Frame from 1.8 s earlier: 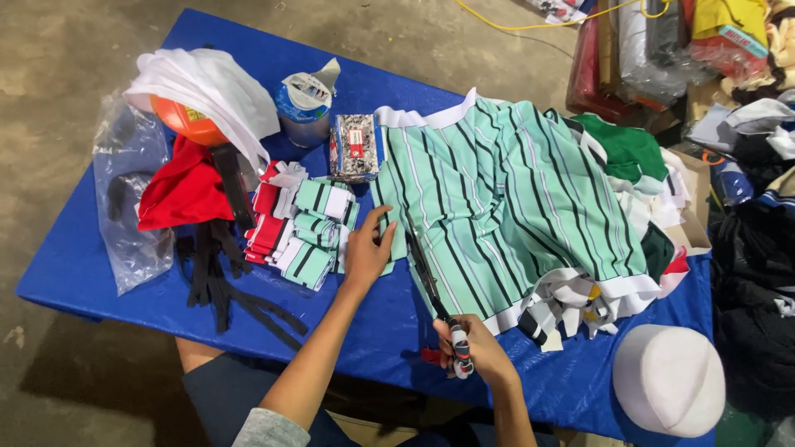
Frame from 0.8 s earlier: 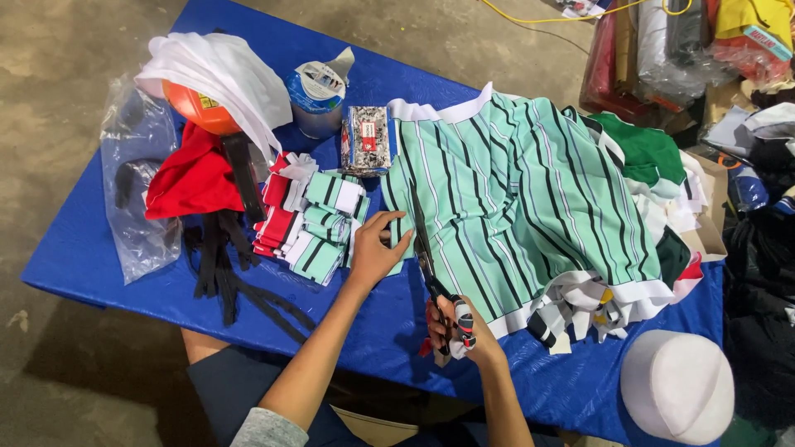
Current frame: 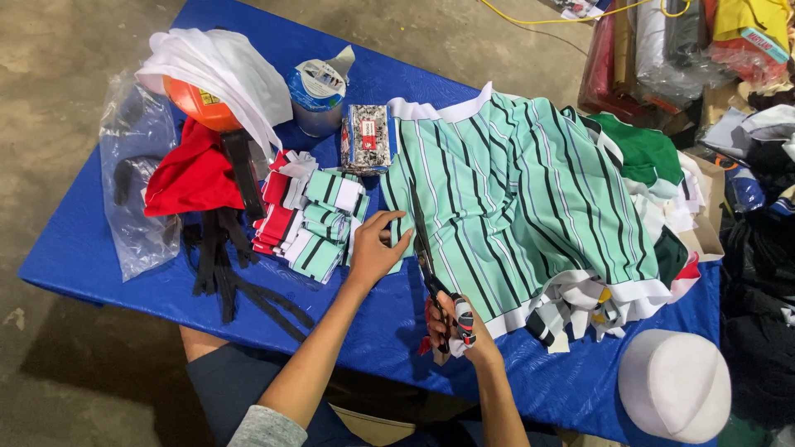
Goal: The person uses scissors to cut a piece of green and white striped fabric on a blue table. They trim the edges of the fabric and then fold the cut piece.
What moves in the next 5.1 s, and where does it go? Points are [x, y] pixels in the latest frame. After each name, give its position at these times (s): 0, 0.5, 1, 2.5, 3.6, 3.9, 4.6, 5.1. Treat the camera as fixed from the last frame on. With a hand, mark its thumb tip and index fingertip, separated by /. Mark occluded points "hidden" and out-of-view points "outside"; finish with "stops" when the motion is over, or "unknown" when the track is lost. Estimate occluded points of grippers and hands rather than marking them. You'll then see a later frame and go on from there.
large black scissors with cloth-wrapped handles: [430, 277] [429, 277] [430, 275] [430, 272] [429, 272] [427, 267] [424, 261] [424, 260]
right hand: [434, 295]/[427, 317] [434, 290]/[427, 316] [443, 284]/[434, 315] [440, 291]/[425, 311] [428, 292]/[421, 313] [420, 297]/[415, 300] [411, 297]/[425, 307] [406, 296]/[415, 305]

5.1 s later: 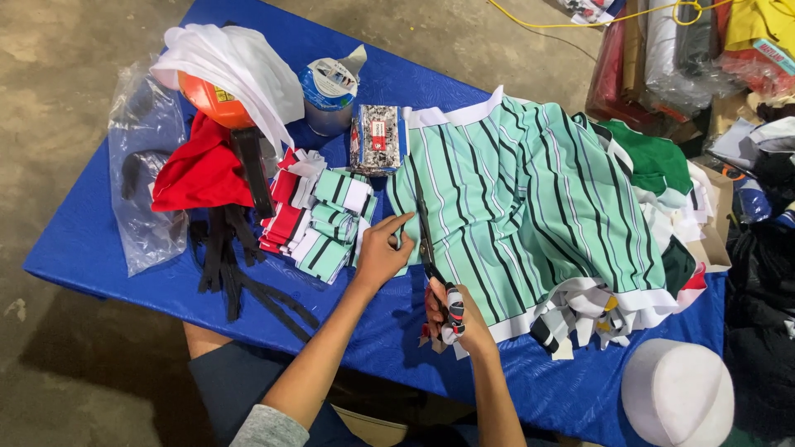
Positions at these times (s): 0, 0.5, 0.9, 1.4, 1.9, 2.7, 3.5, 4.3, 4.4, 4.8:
large black scissors with cloth-wrapped handles: [431, 264] [432, 266] [441, 272] [449, 280] [510, 298] [518, 242] [496, 238] [486, 264] [482, 270] [472, 307]
mint green striped fabric with white trim: [522, 212] [519, 213] [522, 213] [523, 215] [522, 214] [528, 210] [542, 214] stops
left hand: [404, 234]/[415, 212] [409, 212]/[384, 195] [411, 213]/[411, 206] [410, 220]/[416, 210] [461, 282]/[445, 257] [430, 212]/[431, 190] [448, 161]/[441, 146] [443, 210]/[428, 205] [440, 191]/[423, 207] [436, 172]/[423, 168]
right hand: [412, 300]/[421, 310] [419, 296]/[425, 307] [444, 275]/[444, 305] [450, 294]/[461, 332] [503, 333]/[508, 354] [494, 271]/[503, 276] [472, 264]/[473, 269] [507, 289]/[484, 306] [499, 330]/[485, 323] [499, 344]/[482, 361]

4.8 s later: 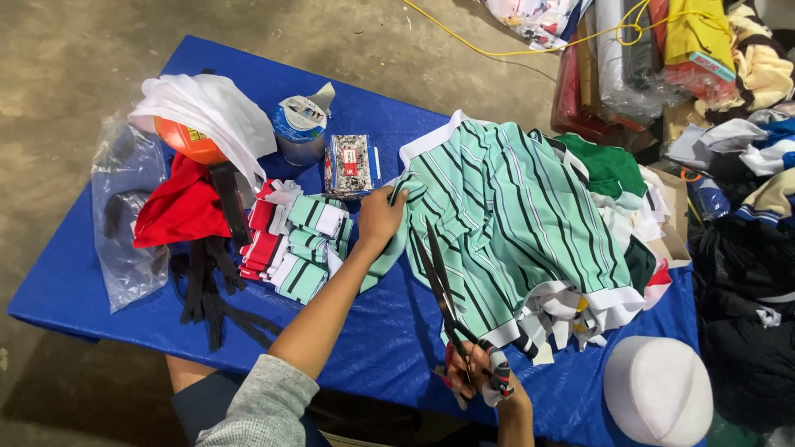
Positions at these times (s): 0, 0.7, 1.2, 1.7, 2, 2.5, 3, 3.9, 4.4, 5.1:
large black scissors with cloth-wrapped handles: [448, 315] [434, 320] [424, 305] [431, 302] [426, 307] [425, 302] [427, 302] [439, 304] [438, 315] [437, 306]
left hand: [407, 191]/[395, 188] [395, 200]/[383, 227] [386, 221]/[380, 244] [379, 223]/[381, 244] [379, 227]/[366, 208] [387, 215]/[387, 203] [393, 213]/[382, 194] [397, 266]/[403, 256] [484, 242]/[451, 216] [421, 184]/[405, 178]
right hand: [475, 349]/[462, 368] [469, 350]/[455, 379] [447, 332]/[435, 356] [442, 351]/[442, 353] [435, 328]/[442, 355] [443, 325]/[445, 351] [441, 324]/[448, 356] [457, 330]/[462, 355] [435, 333]/[454, 363] [463, 338]/[463, 355]

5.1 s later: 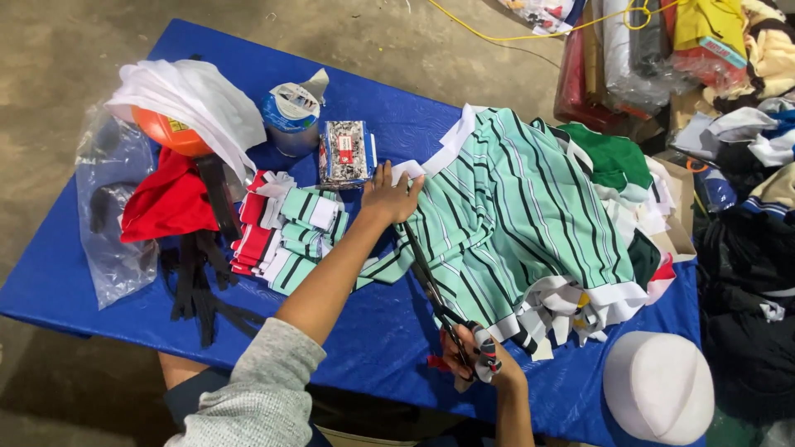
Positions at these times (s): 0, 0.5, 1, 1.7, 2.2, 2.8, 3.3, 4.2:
left hand: [421, 177]/[404, 170] [405, 253]/[396, 249] [392, 257]/[382, 259] [410, 231]/[393, 220] [409, 250]/[384, 216] [404, 254]/[379, 222] [409, 262]/[385, 229] [408, 263]/[391, 236]
right hand: [463, 335]/[463, 352] [462, 333]/[452, 360] [458, 337]/[453, 362] [454, 331]/[443, 360] [443, 324]/[436, 355] [436, 329]/[431, 361] stops

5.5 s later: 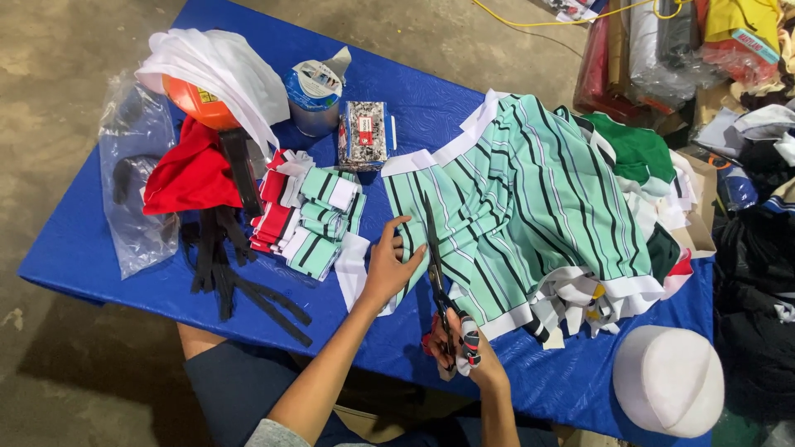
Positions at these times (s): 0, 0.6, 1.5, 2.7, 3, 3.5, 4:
large black scissors with cloth-wrapped handles: [440, 288] [439, 286] [442, 285] [440, 278] [440, 277] stops
right hand: [446, 309]/[445, 342] [444, 305]/[447, 340] [448, 306]/[455, 340] [447, 299]/[454, 331] [449, 297]/[452, 331] [438, 304]/[451, 329] [438, 336]/[435, 325]

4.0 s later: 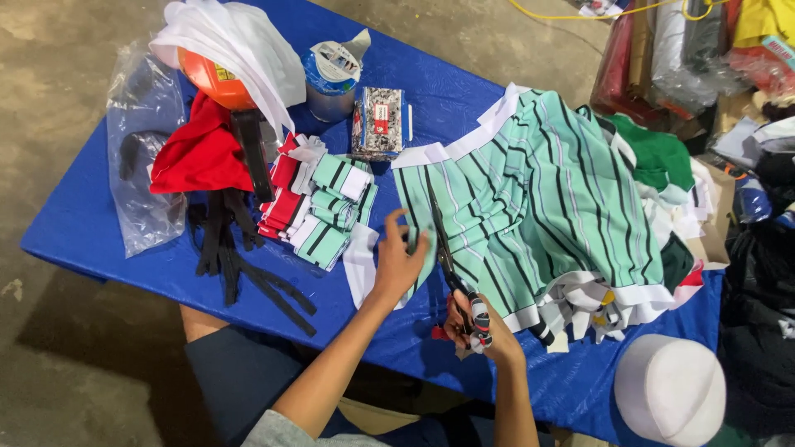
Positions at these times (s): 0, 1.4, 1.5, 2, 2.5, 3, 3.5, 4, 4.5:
right hand: [443, 335]/[440, 323] [441, 322]/[435, 327] [438, 322]/[431, 326] [430, 325]/[424, 323] [430, 323]/[429, 317] [437, 314]/[442, 317] [436, 283]/[447, 310] [437, 289]/[462, 319] [441, 274]/[450, 309]

